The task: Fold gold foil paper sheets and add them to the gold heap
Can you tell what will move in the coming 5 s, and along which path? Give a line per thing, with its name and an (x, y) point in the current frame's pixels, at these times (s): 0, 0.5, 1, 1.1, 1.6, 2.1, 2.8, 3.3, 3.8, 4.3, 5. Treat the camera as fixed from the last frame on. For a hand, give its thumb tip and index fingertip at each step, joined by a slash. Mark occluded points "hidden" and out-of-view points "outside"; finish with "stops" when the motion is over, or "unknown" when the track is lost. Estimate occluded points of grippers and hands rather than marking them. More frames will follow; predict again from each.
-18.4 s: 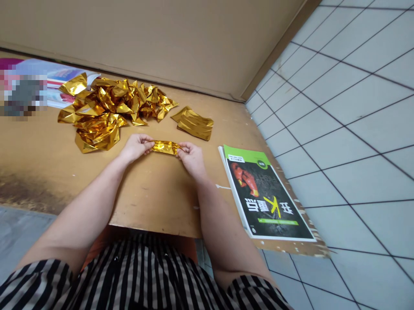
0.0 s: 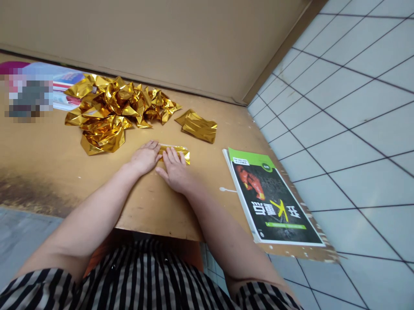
left hand: (159, 155)/(161, 146) (167, 156)/(166, 145) (180, 170)/(177, 152) (177, 169)/(174, 152) (165, 158)/(159, 145) (161, 155)/(159, 144) (161, 158)/(160, 141) (156, 155)/(162, 138) (153, 153)/(160, 136) (152, 154)/(160, 148) (153, 159)/(157, 161)
right hand: (154, 164)/(161, 151) (166, 162)/(172, 150) (166, 162)/(171, 150) (166, 162)/(171, 150) (167, 162)/(171, 151) (181, 158)/(178, 149) (182, 159)/(180, 145) (183, 159)/(182, 143) (184, 159)/(180, 148) (184, 159)/(178, 157) (188, 164)/(179, 165)

